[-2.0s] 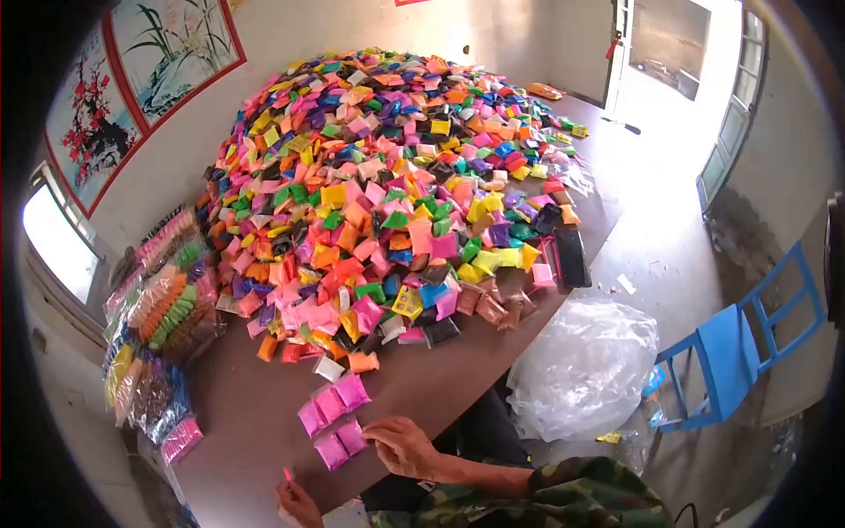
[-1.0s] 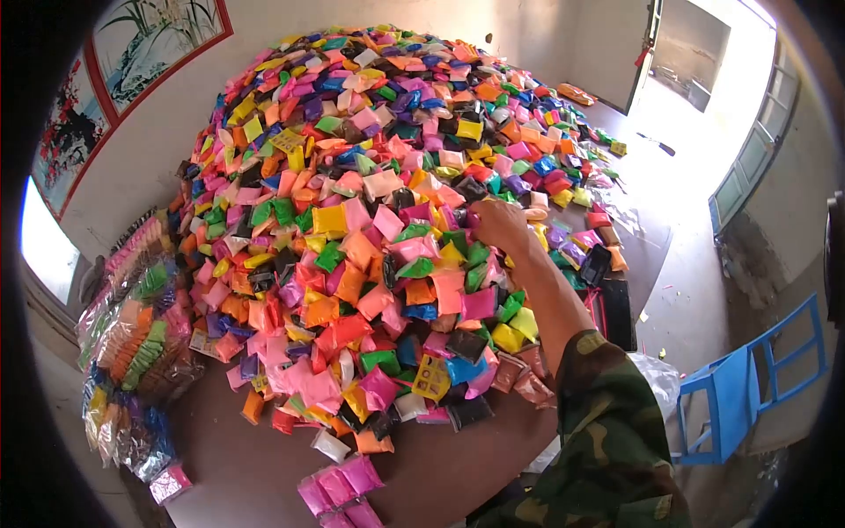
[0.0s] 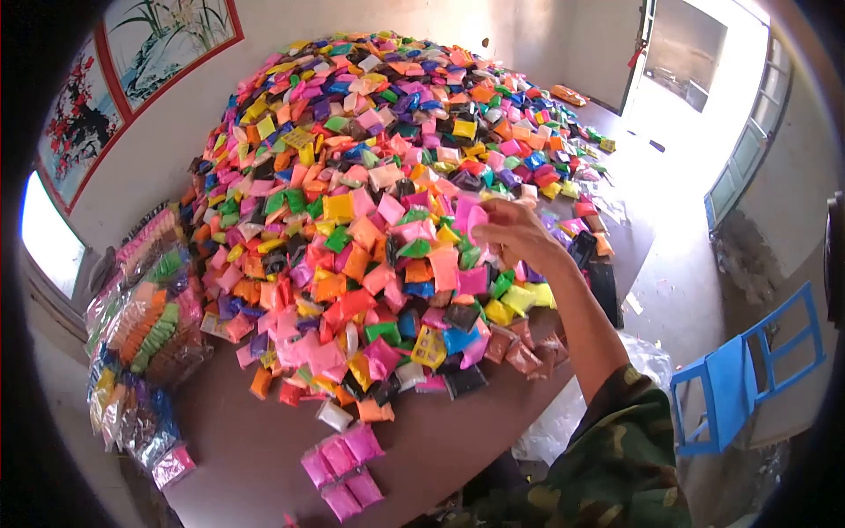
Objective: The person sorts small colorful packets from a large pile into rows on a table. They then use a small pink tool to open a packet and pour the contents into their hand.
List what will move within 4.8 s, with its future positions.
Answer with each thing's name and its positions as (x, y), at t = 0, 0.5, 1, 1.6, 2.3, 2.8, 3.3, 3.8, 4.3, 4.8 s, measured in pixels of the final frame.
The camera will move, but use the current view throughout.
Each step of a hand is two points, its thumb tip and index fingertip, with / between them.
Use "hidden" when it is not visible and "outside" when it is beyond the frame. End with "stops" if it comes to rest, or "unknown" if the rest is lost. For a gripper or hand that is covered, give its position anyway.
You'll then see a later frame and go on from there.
magenta packet: (466, 211) (420, 434) (425, 436) (425, 436) (425, 436) (425, 436) (425, 436) (416, 466) stops
hot pink packet: (478, 226) (440, 450) (469, 430) (484, 417) stops
right hand: (475, 232)/(475, 216) (440, 463)/(434, 444) (455, 443)/(464, 417) (494, 434)/(484, 411) (478, 435)/(484, 404) (490, 435)/(490, 415) (464, 456)/(457, 432) (425, 469)/(414, 455) (417, 488)/(404, 473) (423, 499)/(409, 472)

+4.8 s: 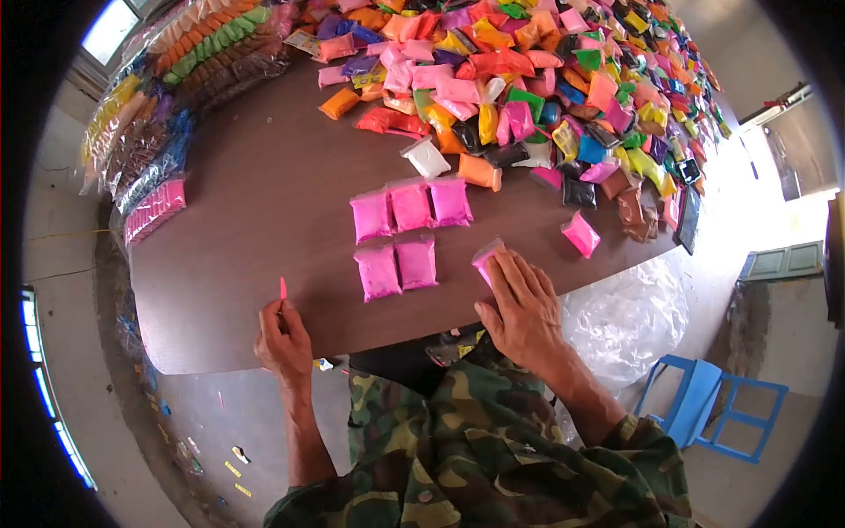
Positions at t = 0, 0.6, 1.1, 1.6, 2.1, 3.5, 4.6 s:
small pink stick tool: (283, 289) (305, 309) (474, 312) (479, 310) (466, 311) hidden hidden
magenta packet: (488, 264) (496, 273) (489, 322) (495, 337) (510, 271) (518, 281) (510, 289)
left hand: (286, 305)/(282, 302) (305, 331)/(302, 322) (472, 323)/(462, 314) (478, 322)/(475, 330) (464, 321)/(459, 315) (513, 269)/(503, 270) (510, 282)/(493, 285)
right hand: (486, 305)/(495, 260) (498, 296)/(502, 271) (511, 316)/(489, 301) (493, 348)/(485, 332) (507, 301)/(513, 277) (513, 306)/(517, 281) (519, 307)/(528, 287)

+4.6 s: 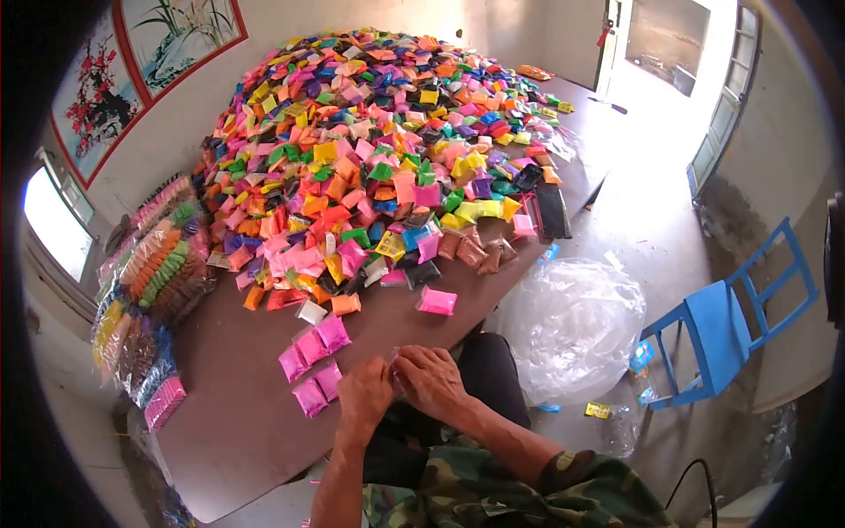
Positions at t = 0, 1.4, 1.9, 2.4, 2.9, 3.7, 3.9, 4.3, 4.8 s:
small pink stick tool: hidden hidden hidden (371, 364) (373, 362) (375, 360) (376, 360) (384, 386) (375, 377)
left hand: (389, 363)/(381, 371) (376, 360)/(369, 368) (389, 352)/(383, 360) (369, 368)/(366, 373) (391, 378)/(387, 383) (383, 364)/(377, 372) (372, 363)/(367, 369) (384, 389)/(377, 391) (374, 383)/(369, 385)

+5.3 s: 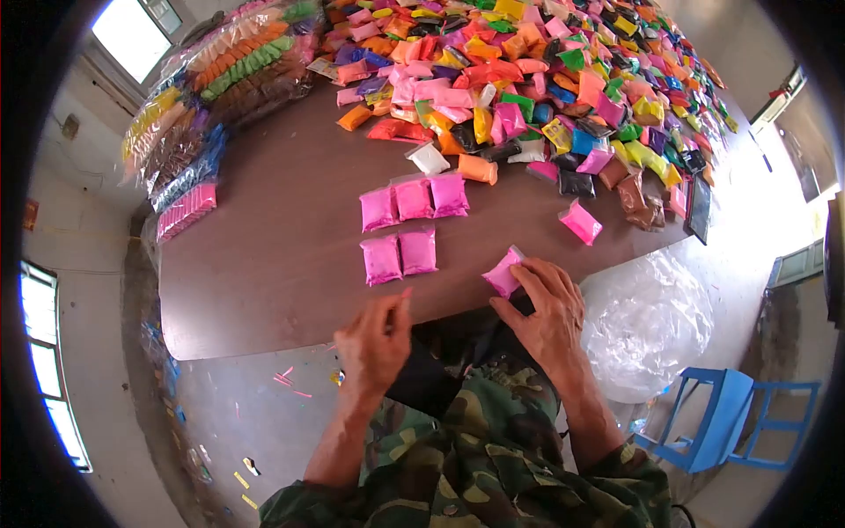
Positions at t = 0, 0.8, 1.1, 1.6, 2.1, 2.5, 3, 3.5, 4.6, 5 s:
small pink stick tool: (481, 285) (477, 305) (480, 296) (486, 283) (482, 282) (475, 285) (475, 295) hidden hidden (474, 299)
magenta packet: (506, 273) (501, 283) (496, 281) (499, 280) (502, 280) (503, 282) (502, 283) (504, 308) (499, 313) (495, 311)
left hand: (405, 301)/(398, 305) (472, 316)/(467, 309) (469, 296)/(464, 299) (480, 289)/(475, 293) (475, 289)/(467, 294) (467, 292)/(460, 298) (471, 307)/(463, 306) (494, 305)/(486, 308) (484, 311)/(476, 318) (472, 308)/(463, 314)
right hand: (505, 299)/(517, 271) (506, 305)/(508, 277) (504, 303)/(508, 275) (504, 304)/(511, 278) (505, 306)/(514, 278) (506, 307)/(516, 278) (511, 312)/(516, 289) (512, 313)/(511, 303) (508, 318)/(506, 308) (508, 320)/(508, 307)

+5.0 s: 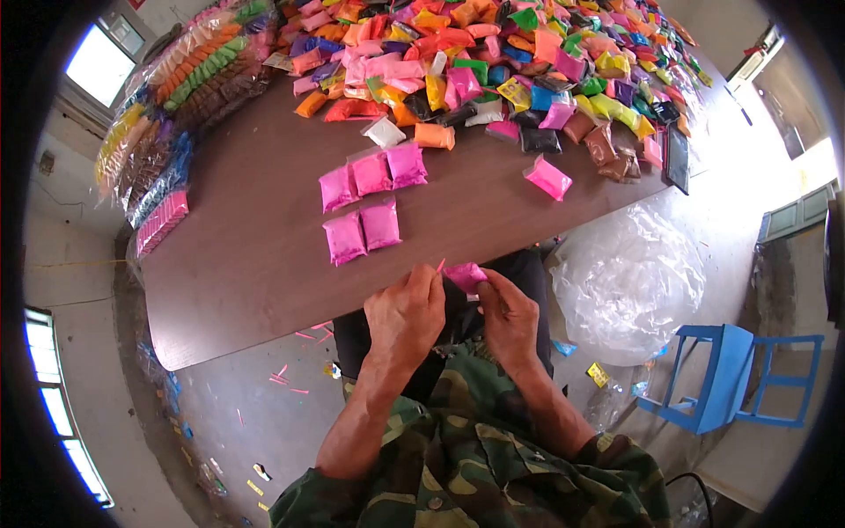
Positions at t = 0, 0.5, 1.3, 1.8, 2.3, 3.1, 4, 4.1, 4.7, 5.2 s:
small pink stick tool: (440, 267) (417, 273) (383, 282) (267, 268) stops
magenta packet: (465, 277) (470, 277) (472, 231) (474, 226) (472, 231) (401, 221) (378, 224) stops
hot pink packet: (548, 177) (548, 177) (548, 177) (548, 177) (548, 177) (548, 177) (544, 179) (547, 179) (535, 179) (480, 236)
left hand: (439, 276)/(431, 283) (444, 275)/(435, 282) (380, 292)/(374, 293) (268, 275)/(269, 281) (265, 273)/(267, 279) stops
right hand: (480, 285)/(478, 272) (472, 288)/(478, 271) (487, 258)/(483, 221) (446, 282)/(460, 230) (453, 279)/(460, 232) (412, 241)/(403, 220) (535, 190)/(545, 163) (539, 194)/(548, 165) (538, 184)/(531, 165) (464, 223)/(467, 231)

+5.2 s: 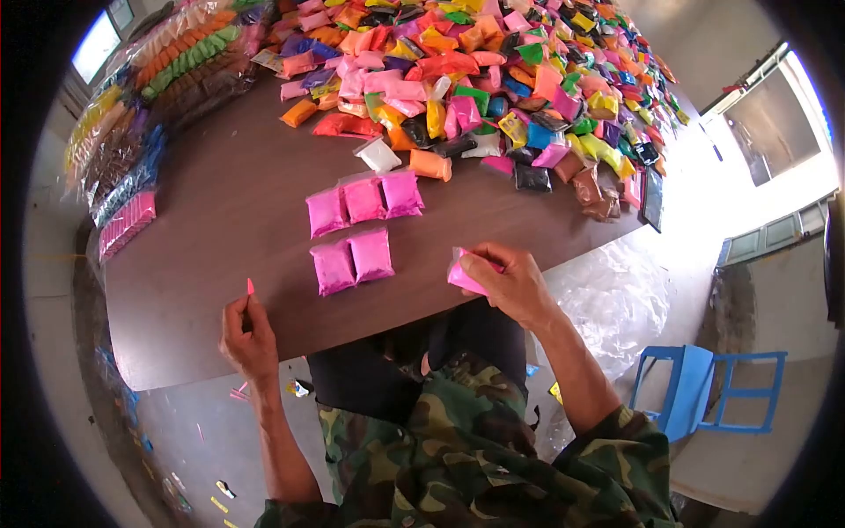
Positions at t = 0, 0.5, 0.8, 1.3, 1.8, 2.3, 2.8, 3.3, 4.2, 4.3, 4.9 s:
small pink stick tool: (250, 288) (251, 288) (251, 289) (250, 288) (305, 295) (407, 258) (474, 234) (483, 232) (462, 260) (460, 263) (464, 248)
hot pink packet: (470, 271) (456, 273) (453, 259) (475, 252) (475, 253) (480, 257) (482, 260) (484, 259) (475, 263) stops
left hand: (250, 298)/(249, 299) (251, 298)/(251, 303) (251, 297)/(251, 302) (251, 298)/(252, 301) (304, 313)/(297, 310) (461, 268)/(456, 266) (466, 244)/(457, 247) (476, 236)/(463, 239) (453, 268)/(444, 271) (457, 270)/(447, 275) (457, 255)/(447, 260)
right hand: (464, 262)/(462, 268) (453, 255)/(448, 254) (446, 249)/(449, 238) (478, 253)/(482, 237) (479, 272)/(478, 255) (482, 277)/(485, 258) stops

